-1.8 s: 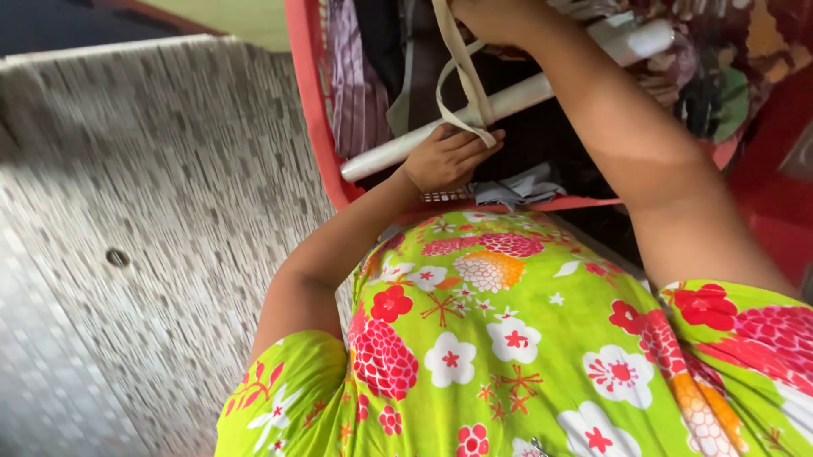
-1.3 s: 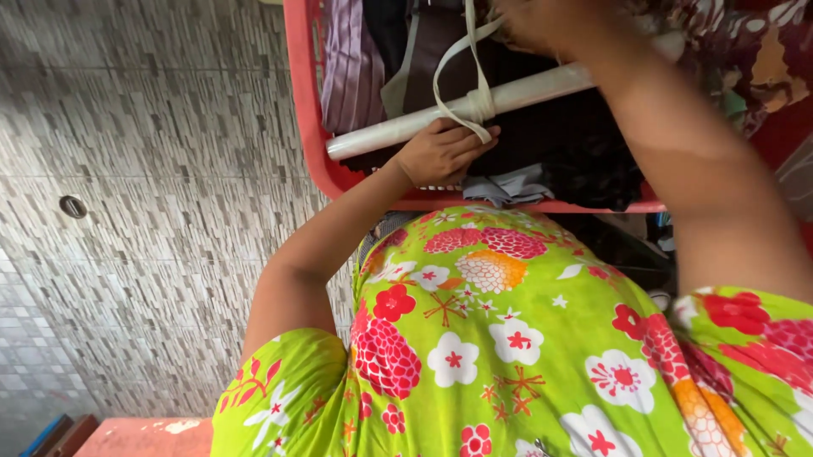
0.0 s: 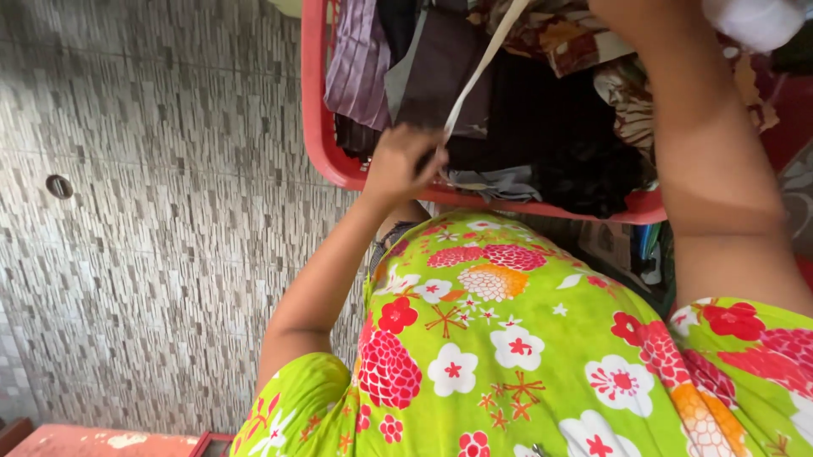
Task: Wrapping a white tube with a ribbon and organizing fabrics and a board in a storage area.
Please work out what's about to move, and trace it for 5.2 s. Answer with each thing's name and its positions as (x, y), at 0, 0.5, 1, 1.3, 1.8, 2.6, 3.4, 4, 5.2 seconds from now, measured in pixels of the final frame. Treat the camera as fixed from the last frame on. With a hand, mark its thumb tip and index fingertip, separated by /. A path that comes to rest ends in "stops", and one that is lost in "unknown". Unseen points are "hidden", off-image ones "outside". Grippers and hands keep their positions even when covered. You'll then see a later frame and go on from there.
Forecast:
white tube: hidden (727, 50) (559, 23) (550, 26) (535, 15) (521, 54) (484, 100) (484, 89) (491, 84)
cream ribbon: (489, 53) (532, 15) (542, 25) (535, 36) (517, 18) (510, 60) (471, 110) (472, 101) (488, 83)
left hand: (445, 164)/(447, 137) (513, 42)/(525, 38) (497, 38)/(505, 33) (476, 87)/(484, 86) (452, 69)/(464, 65) (468, 102)/(474, 110) (459, 132)/(465, 139) (458, 125)/(466, 132) (461, 111)/(451, 118)

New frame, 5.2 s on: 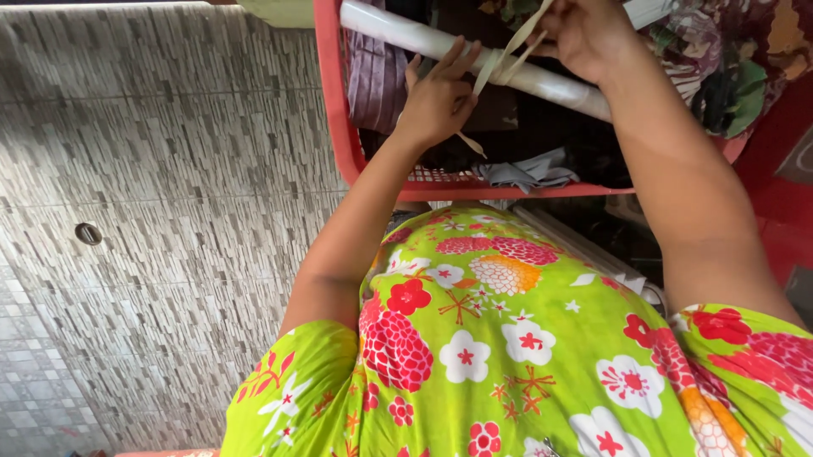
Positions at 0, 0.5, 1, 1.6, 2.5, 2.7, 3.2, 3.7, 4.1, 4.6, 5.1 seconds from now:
white tube: (498, 67) (503, 73) (499, 79) (500, 80) (499, 89) (498, 108) (487, 126) (474, 143) (481, 138) (468, 102) (477, 68)
cream ribbon: (495, 67) (501, 72) (495, 79) (497, 78) (510, 92) (508, 109) (498, 120) (473, 133) (478, 126) (477, 107) (475, 73)
left hand: (471, 100)/(462, 109) (469, 98)/(457, 107) (467, 105)/(458, 113) (469, 109)/(458, 118) (470, 95)/(471, 78) (481, 87)/(488, 76) (472, 43)/(513, 47) (471, 48)/(487, 45) (499, 23)/(483, 4) (525, 173)/(506, 77) (464, 180)/(426, 114)

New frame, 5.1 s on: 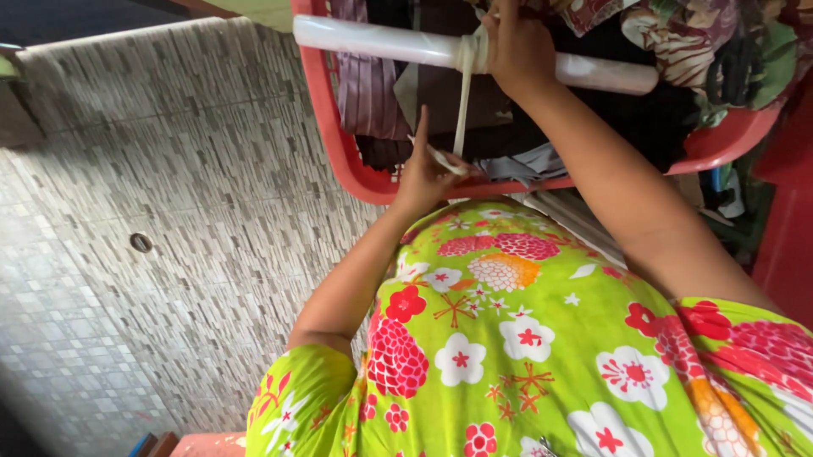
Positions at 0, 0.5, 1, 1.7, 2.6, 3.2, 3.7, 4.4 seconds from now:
white tube: (473, 55) (471, 47) (477, 48) (485, 57) (465, 64) (473, 71) (467, 73) (470, 83)
cream ribbon: (470, 61) (473, 54) (477, 52) (486, 60) (464, 67) (472, 72) (468, 74) (474, 81)
left hand: (468, 172)/(424, 108) (482, 112)/(485, 124) (467, 138)/(468, 138) (460, 135)/(458, 146) (463, 144)/(458, 147) (450, 152)/(445, 153) (428, 157)/(418, 150) (448, 90)/(452, 63)
right hand: (485, 18)/outside (485, 11)/outside (487, 14)/outside (495, 16)/(504, 4) (457, 24)/outside (459, 7)/(473, 3) (452, 4)/outside outside

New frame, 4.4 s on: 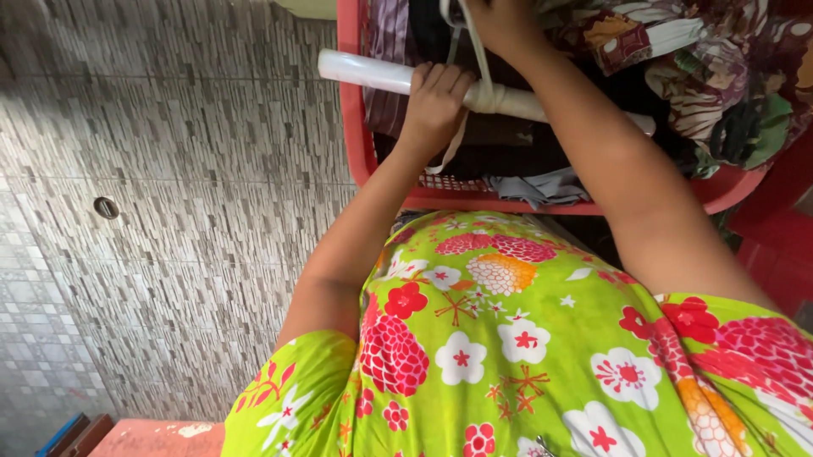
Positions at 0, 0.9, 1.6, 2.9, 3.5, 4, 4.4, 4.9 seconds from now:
white tube: (485, 96) (488, 98) (518, 82) (496, 73) (491, 77) (488, 77) (483, 74) (500, 35)
cream ribbon: (485, 95) hidden (500, 80) (502, 74) (496, 75) (487, 76) (479, 74) (503, 41)
left hand: (462, 100)/(471, 75) (464, 94)/(482, 72) (479, 90)/(506, 52) (469, 83)/(485, 46) (467, 93)/(482, 50) (469, 107)/(453, 97) (469, 109)/(453, 107) (459, 119)/(445, 90)

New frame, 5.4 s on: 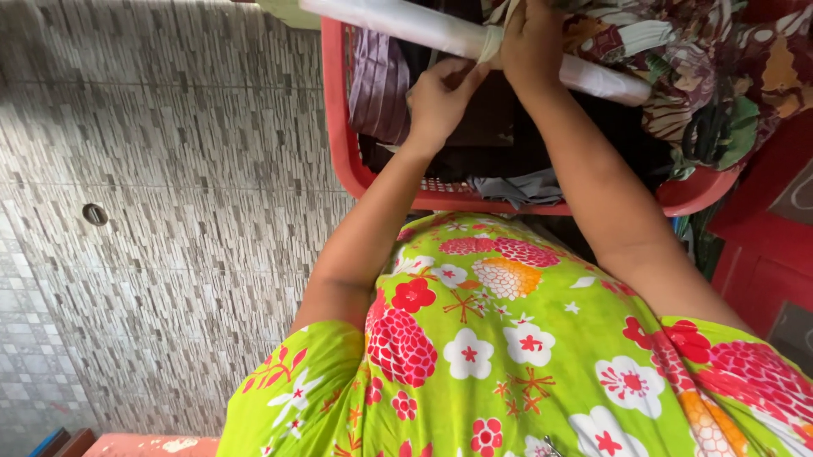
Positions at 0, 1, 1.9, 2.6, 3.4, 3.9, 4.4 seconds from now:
white tube: (488, 44) (481, 55) (495, 83) (480, 106) (472, 77) (464, 89) (464, 83)
cream ribbon: (492, 46) (484, 56) (500, 83) (483, 101) (487, 38) (459, 85) (462, 78)
left hand: (483, 68)/(474, 66) (480, 82)/(479, 80) (473, 89)/(477, 77) (434, 24)/(463, 34) (492, 62)/outside unknown
right hand: (519, 1)/(514, 4) (506, 10)/outside (528, 33)/(511, 23) (502, 63)/(490, 49) (489, 49)/(487, 25) (480, 57)/(474, 44) (482, 49)/(478, 33)

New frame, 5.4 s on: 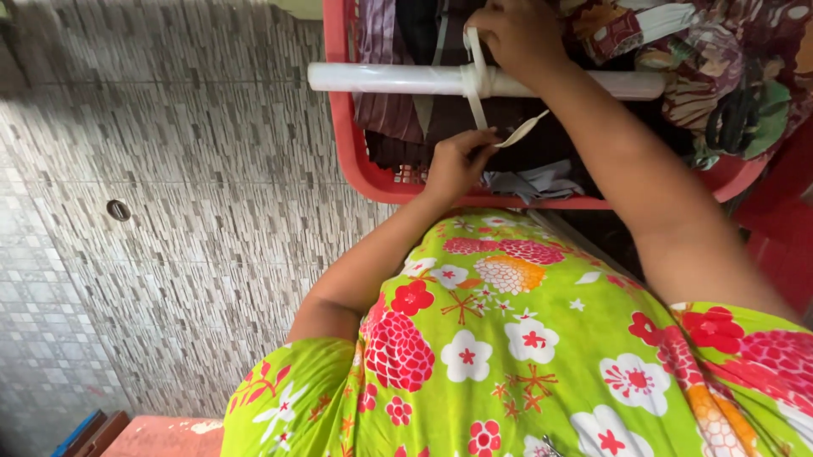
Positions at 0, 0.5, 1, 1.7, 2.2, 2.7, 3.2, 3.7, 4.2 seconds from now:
white tube: (483, 81) (473, 82) (478, 76) (478, 95) (473, 133) (478, 151) (473, 149) (472, 132) (480, 106)
cream ribbon: (475, 83) (469, 82) (480, 80) (485, 95) (478, 130) (486, 145) (475, 146) (477, 128) (481, 106)
left hand: (492, 148)/(494, 136) (517, 133)/(513, 123) (478, 128)/(481, 135) (461, 94)/(468, 79) (460, 103)/(469, 97) (468, 159)/(489, 118) (460, 164)/(488, 117) (461, 140)/(491, 90) (461, 106)/(493, 62)
right hand: (484, 27)/(473, 28) (484, 41)/(473, 40) (503, 30)/(487, 27) (506, 42)/(488, 37) (483, 89)/(469, 76) (489, 93)/(473, 78) (478, 115)/(474, 110) (494, 86)/(485, 75) (473, 125)/(484, 99)

